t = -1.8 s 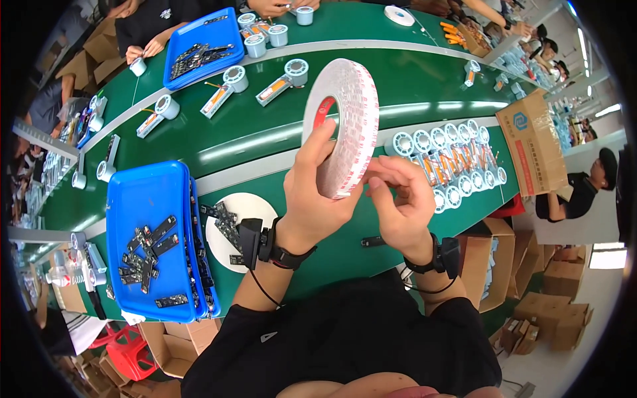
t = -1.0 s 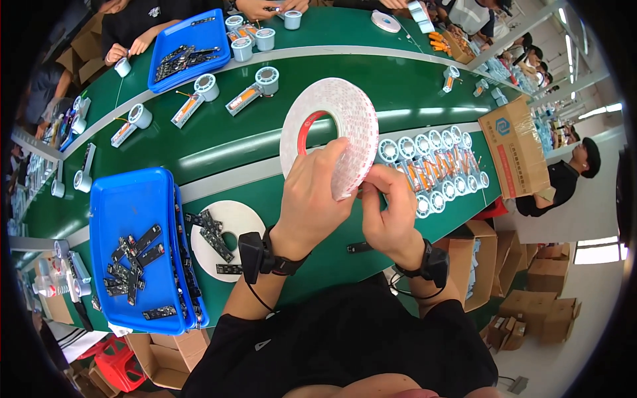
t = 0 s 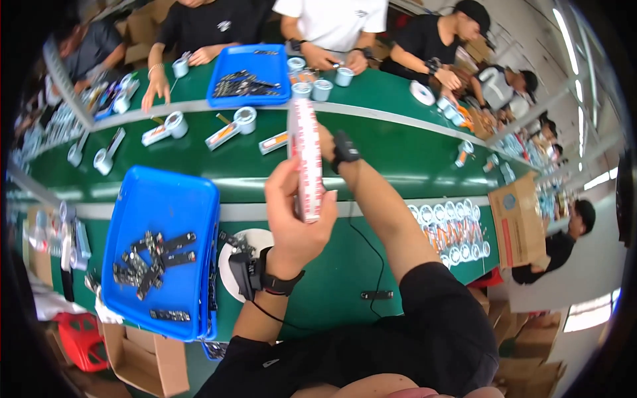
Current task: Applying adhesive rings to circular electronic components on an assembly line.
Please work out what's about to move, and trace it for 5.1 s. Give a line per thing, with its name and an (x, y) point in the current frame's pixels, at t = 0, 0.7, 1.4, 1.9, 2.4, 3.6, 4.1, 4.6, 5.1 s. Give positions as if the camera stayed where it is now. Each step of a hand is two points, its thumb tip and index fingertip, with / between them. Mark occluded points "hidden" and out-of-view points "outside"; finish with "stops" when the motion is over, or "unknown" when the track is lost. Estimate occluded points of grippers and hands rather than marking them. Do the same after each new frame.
white adhesive tape roll with red core: (305, 157) (381, 194) (336, 216) (360, 229) (355, 241) (387, 212) (388, 213) (391, 217) (391, 217)
light blue fan housing with orange battery: (278, 142) (411, 256) stops
light blue fan housing with orange battery: (231, 127) (386, 233) (388, 241) stops
left hand: (327, 194)/(295, 156) (372, 224)/(371, 186) (344, 245)/(332, 212) (366, 252)/(357, 225) (367, 265)/(363, 235) (402, 246)/(400, 208) (396, 247)/(399, 212) (399, 252)/(404, 216) (399, 251)/(404, 218)
right hand: (295, 140)/(292, 119) (386, 221)/(372, 214) (390, 226)/(379, 218) (380, 263)/(379, 256) (385, 285)/(387, 279) (405, 245)/(411, 233) (403, 248)/(410, 236) (405, 251)/(414, 249) (406, 250)/(414, 241)

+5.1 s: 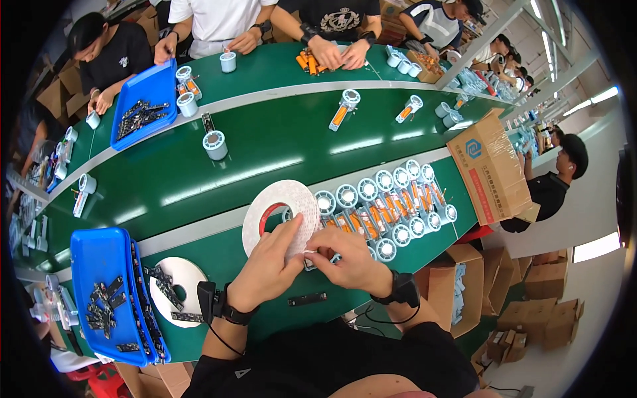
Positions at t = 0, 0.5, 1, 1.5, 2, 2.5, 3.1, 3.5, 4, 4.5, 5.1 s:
white adhesive tape roll with red core: (281, 221) (255, 206) (258, 207) (262, 209) (244, 207) (244, 200) (252, 208) (263, 214) (258, 186) (234, 177) (237, 177)
light blue fan housing with orange battery: (409, 108) (409, 108) (409, 108) (409, 108) (409, 108) (409, 108) (409, 108) (409, 108) (409, 108) (409, 108) (348, 116)
left hand: (299, 258)/(299, 217) (276, 233)/(266, 197) (282, 232)/(272, 197) (286, 234)/(276, 197) (274, 226)/(261, 188) (273, 220)/(261, 190) (283, 239)/(275, 197) (286, 242)/(282, 201) (291, 213)/(283, 172) (268, 196)/(253, 159) (276, 198)/(261, 161)
right hand: (309, 254)/(310, 245) (341, 136)/(345, 121) (325, 122)/(321, 111) (318, 122)/(319, 105) (308, 115)/(313, 107) (284, 227)/(276, 208) (290, 235)/(293, 225) (295, 239)/(302, 230) (370, 156)/(381, 146) (359, 118)/(358, 106) (356, 117)/(357, 102)

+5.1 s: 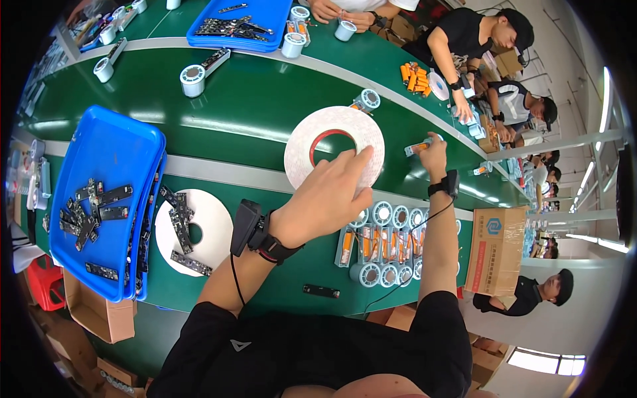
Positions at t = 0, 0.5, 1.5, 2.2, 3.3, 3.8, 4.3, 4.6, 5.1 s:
white adhesive tape roll with red core: (334, 151) (334, 147) (255, 86) (376, 168) (349, 139) (356, 246) (293, 215) (320, 185) (288, 182)
light blue fan housing with orange battery: (364, 102) (364, 102) (316, 102) (370, 185) (351, 178) (339, 205) (319, 235) (331, 233) (334, 220)
light blue fan housing with orange battery: (423, 145) (411, 150) (340, 117) (353, 336) (338, 264) (344, 256) (349, 249) stops
left hand: (365, 192)/(366, 150) (366, 184)/(370, 141) (294, 113)/(255, 76) (377, 220)/(389, 149) (358, 190)/(358, 116) (326, 284)/(382, 275) (312, 252)/(309, 206) (330, 212)/(329, 178) (307, 215)/(304, 176)
right hand: (422, 147)/(429, 135) (426, 137)/(426, 134) (330, 117)/(328, 111) (362, 252)/(362, 218) (339, 239)/(358, 232) (357, 224)/(330, 207) (314, 219)/(323, 193) (327, 217)/(337, 196) (317, 246)/(324, 239)

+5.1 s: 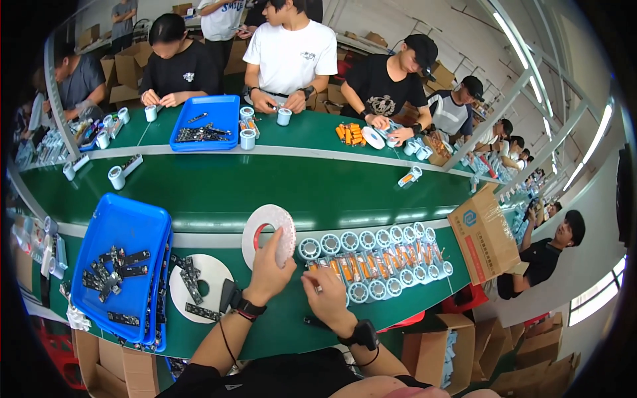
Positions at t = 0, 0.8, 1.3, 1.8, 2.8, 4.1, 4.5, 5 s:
white adhesive tape roll with red core: (269, 237) (267, 234) (275, 237) (287, 255) (275, 277) (294, 195) (289, 199) (285, 201)
light blue fan housing with orange battery: (409, 177) (409, 177) (409, 177) (409, 177) (409, 177) (409, 177) (409, 177) (359, 173)
left hand: (290, 259)/(279, 230) (284, 262)/(272, 227) (299, 261)/(278, 229) (306, 274)/(297, 244) (305, 306)/(295, 268) (308, 218)/(299, 191) stops
right hand: (305, 280)/(308, 272) (295, 284)/(294, 278) (308, 272)/(309, 264) (305, 290)/(307, 275) (306, 302)/(307, 297) (375, 184)/(378, 176) (364, 178)/(366, 171) (370, 177)/(377, 174)

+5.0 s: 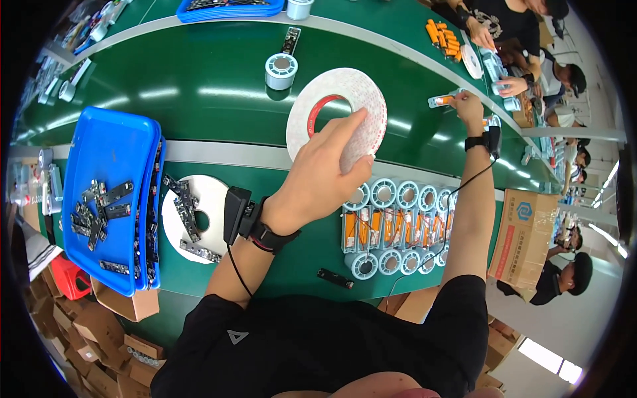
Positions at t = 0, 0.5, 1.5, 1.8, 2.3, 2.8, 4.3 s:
white adhesive tape roll with red core: (336, 119) (315, 102) (322, 164) (332, 142) (340, 140) (324, 120) (360, 147)
light blue fan housing with orange battery: (448, 99) (437, 97) (331, 256) (336, 248) stops
left hand: (367, 161)/(360, 112) (366, 150)/(350, 86) (355, 199)/(314, 101) (358, 198)/(352, 110) (354, 204)/(338, 113) (342, 172)/(349, 123) (356, 167)/(360, 134)
right hand: (449, 100)/(457, 99) (446, 95)/(438, 83) (328, 220)/(347, 211) (370, 229)/(381, 213) (377, 205)/(395, 177) (355, 193)/(379, 153) (396, 141)/(392, 116)

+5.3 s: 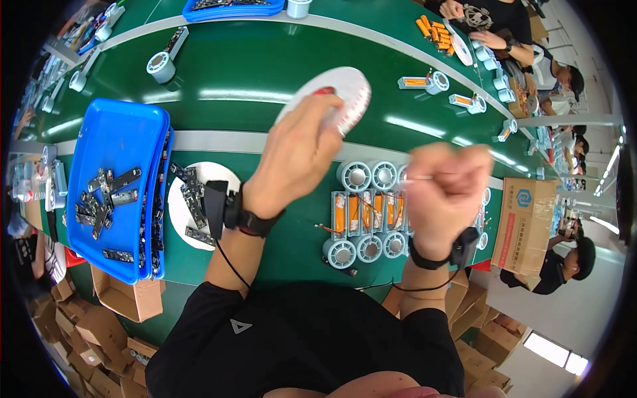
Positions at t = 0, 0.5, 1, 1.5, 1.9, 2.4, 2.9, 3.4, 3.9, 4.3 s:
white adhesive tape roll with red core: (326, 104) (329, 103) (319, 103) (301, 85) (302, 91) (321, 102) (376, 132) (329, 66) (325, 74) (325, 75)
left hand: (331, 130)/(335, 103) (344, 131)/(343, 100) (343, 127)/(340, 97) (334, 114)/(326, 78) (347, 127)/(340, 76) (356, 135)/(353, 87) (405, 161)/(406, 124) (346, 99)/(344, 67) (350, 103)/(344, 68) (357, 104)/(350, 66)
right hand: (413, 170)/(451, 140) (405, 76)/(416, 69) (411, 76)/(423, 69) (391, 74)/(390, 59) (372, 119)/(375, 99) (370, 130)/(382, 116) (425, 147)/(437, 136) (434, 90)/(442, 86) (408, 74)/(417, 71) (403, 73)/(412, 69)

